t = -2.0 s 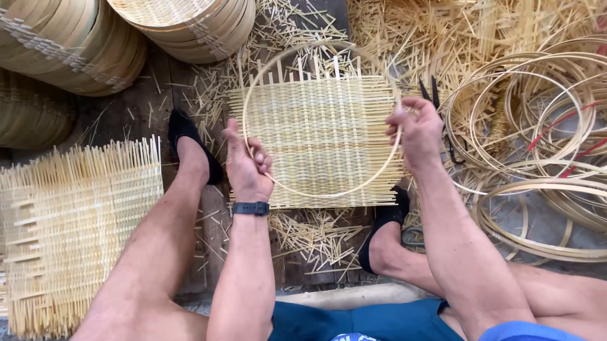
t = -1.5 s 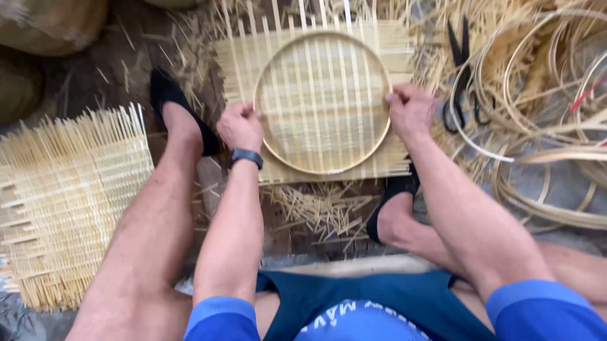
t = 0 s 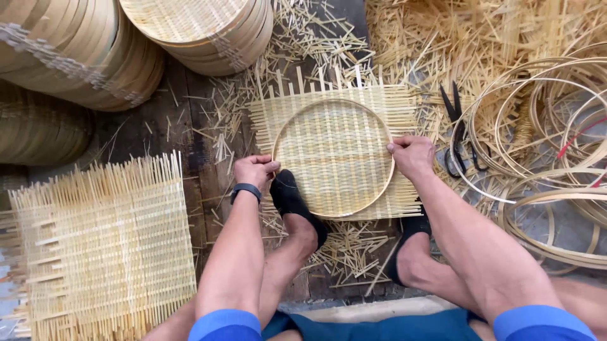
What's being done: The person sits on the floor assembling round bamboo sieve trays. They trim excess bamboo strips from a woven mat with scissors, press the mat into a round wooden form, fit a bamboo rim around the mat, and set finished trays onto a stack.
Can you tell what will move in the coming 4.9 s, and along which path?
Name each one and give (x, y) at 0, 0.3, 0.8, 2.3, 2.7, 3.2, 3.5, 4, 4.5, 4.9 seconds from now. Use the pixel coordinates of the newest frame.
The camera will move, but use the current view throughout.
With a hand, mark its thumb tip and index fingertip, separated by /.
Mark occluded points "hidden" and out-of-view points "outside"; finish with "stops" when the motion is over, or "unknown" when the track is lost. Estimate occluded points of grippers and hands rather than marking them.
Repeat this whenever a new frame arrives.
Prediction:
thin bamboo rim hoop: (333, 158) (334, 154) (328, 163) (335, 169) (331, 175) (332, 166) (329, 160) (330, 149) (327, 157) (333, 131)
woven bamboo mat: (335, 153) (335, 153) (331, 152) (336, 165) (332, 172) (332, 164) (329, 159) (330, 149) (327, 157) (333, 131)
left hand: (276, 160)/(270, 156) (275, 158)/(270, 153) (283, 138)/(276, 133) (321, 102)/(315, 111) (316, 105)/(309, 116) (289, 107)/(271, 110) (288, 107)/(282, 132) (237, 161)/(232, 164) (274, 149)/(268, 153) (248, 124)/(261, 129)
right hand: (389, 143)/(394, 139) (391, 144)/(393, 140) (358, 165)/(364, 144) (357, 105)/(356, 107) (354, 106)/(365, 132) (357, 101)/(359, 124) (363, 101)/(367, 115) (518, 69)/(524, 84) (386, 161)/(389, 152) (403, 121)/(401, 127)

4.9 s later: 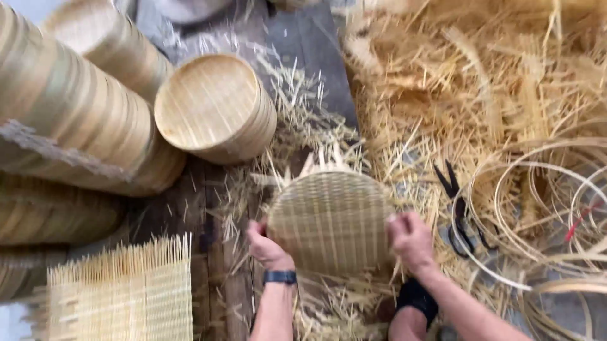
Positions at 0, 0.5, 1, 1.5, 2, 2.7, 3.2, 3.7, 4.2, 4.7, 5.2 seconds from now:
thin bamboo rim hoop: (330, 225) (345, 255) (348, 247) (344, 246) (340, 235) (344, 221) (342, 222) (342, 227) stops
woven bamboo mat: (330, 225) (345, 255) (350, 247) (344, 244) (343, 235) (345, 222) (342, 224) (342, 229) stops
round dark wooden form: hidden (345, 252) (349, 244) (344, 245) (341, 234) (344, 220) (342, 222) (342, 226) stops
large black scissors: (459, 208) (459, 208) (466, 212) (464, 225) (457, 227) (450, 214) (432, 208) (427, 211) (409, 223) (408, 209) (405, 208)
left hand: (253, 223)/(266, 225) (274, 224)/(290, 228) (373, 282)/(349, 214) (368, 272)/(347, 212) (364, 230)/(311, 220) (371, 226)/(315, 213) (372, 230)/(340, 198) (373, 239)/(353, 204) (376, 236)/(348, 204) (367, 246)/(345, 206) (360, 259)/(357, 212)
right hand: (395, 218)/(396, 220) (417, 243)/(406, 246) (466, 248)/(481, 235) (461, 265)/(474, 255) (475, 252)/(471, 250) (453, 247)/(470, 233) (429, 234)/(438, 245) (422, 239)/(442, 246) (425, 243)/(440, 246) (425, 218)/(434, 221) (420, 218)/(434, 217)

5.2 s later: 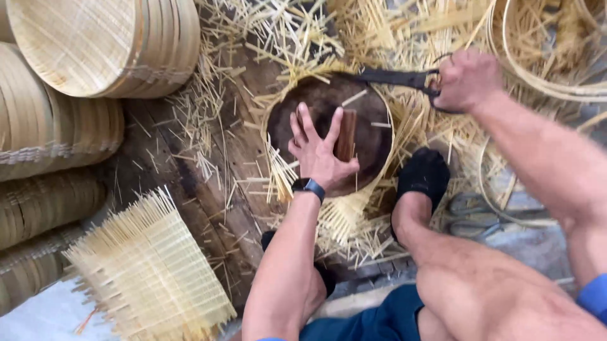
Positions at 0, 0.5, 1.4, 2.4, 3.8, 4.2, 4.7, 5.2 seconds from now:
thin bamboo rim hoop: (330, 134) (333, 141) (320, 150) (313, 149) (309, 145) (310, 144) (307, 149) (309, 150)
woven bamboo mat: (330, 137) (331, 143) (316, 150) (309, 147) (309, 145) hidden hidden hidden
round dark wooden form: (330, 134) (333, 141) (320, 150) (313, 149) (309, 145) (310, 144) (307, 149) (309, 150)
large black scissors: (408, 81) (406, 80) (394, 91) (371, 82) (370, 86) (378, 82) (369, 86) (361, 70)
strip of woven bamboo offcut: hidden hidden (390, 99) (384, 119) (399, 120) (396, 128) (398, 148) (396, 147)
left hand: (356, 163)/(340, 109) (347, 176)/(352, 121) (353, 140)/(344, 124) (341, 136)/(287, 126) (329, 170)/(333, 133) (321, 177)/(338, 151) (315, 187)/(336, 170) (316, 187)/(335, 173)
right hand: (432, 85)/(453, 78) (421, 81)/(445, 79) (415, 87)/(434, 87) (398, 96)/(418, 78) (398, 78)/(415, 81) (405, 86)/(429, 86) (407, 89)/(420, 86) (396, 73)/(401, 71)

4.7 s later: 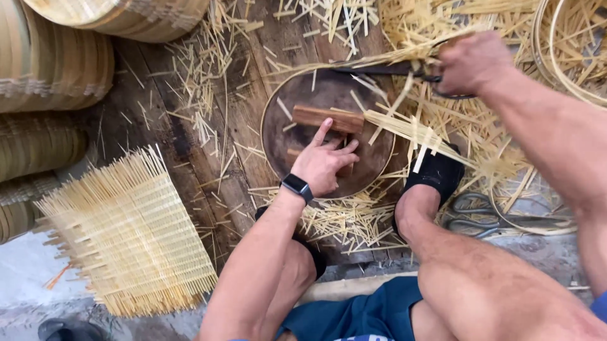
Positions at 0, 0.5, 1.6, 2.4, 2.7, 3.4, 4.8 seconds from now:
thin bamboo rim hoop: (328, 133) (330, 134) (344, 133) (354, 131) (353, 133) (355, 118) (307, 115)
round dark wooden form: (328, 133) (330, 134) (341, 134) (351, 132) (352, 133) (355, 115) (330, 116)
large black scissors: (403, 69) (396, 51) (498, 78) stops
strip of woven bamboo offcut: (427, 140) (425, 139) (470, 28) hidden hidden hidden outside
left hand: (333, 173)/(356, 158) (334, 173)/(355, 161) (335, 59)/(324, 63) (292, 97)/(286, 101) (294, 111)/(289, 110) (294, 149)/(293, 155) (278, 146)/(268, 109)
right hand: (443, 76)/(458, 75) (434, 57)/(439, 56) (538, 19)/(528, 23) (414, 138)/(417, 135) (417, 139)/(420, 132) (423, 119)/(425, 114) (322, 138)/(324, 119)

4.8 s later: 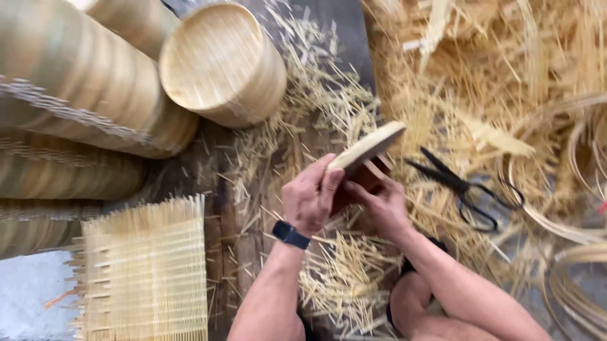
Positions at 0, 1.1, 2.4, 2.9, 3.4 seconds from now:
thin bamboo rim hoop: (356, 159) (346, 184) (234, 49) (228, 54) (222, 59)
woven bamboo mat: (356, 156) (346, 184) (234, 49) (228, 54) (222, 59)
round dark wooden form: (362, 170) (365, 189) stops
left hand: (336, 171)/(329, 153) (317, 172)/(307, 162) (246, 106)/(246, 96) unknown
right hand: (352, 188)/(354, 177) (406, 244)/(401, 238) (421, 249)/(415, 241) (416, 248)/(413, 242) (399, 225)/(408, 231)

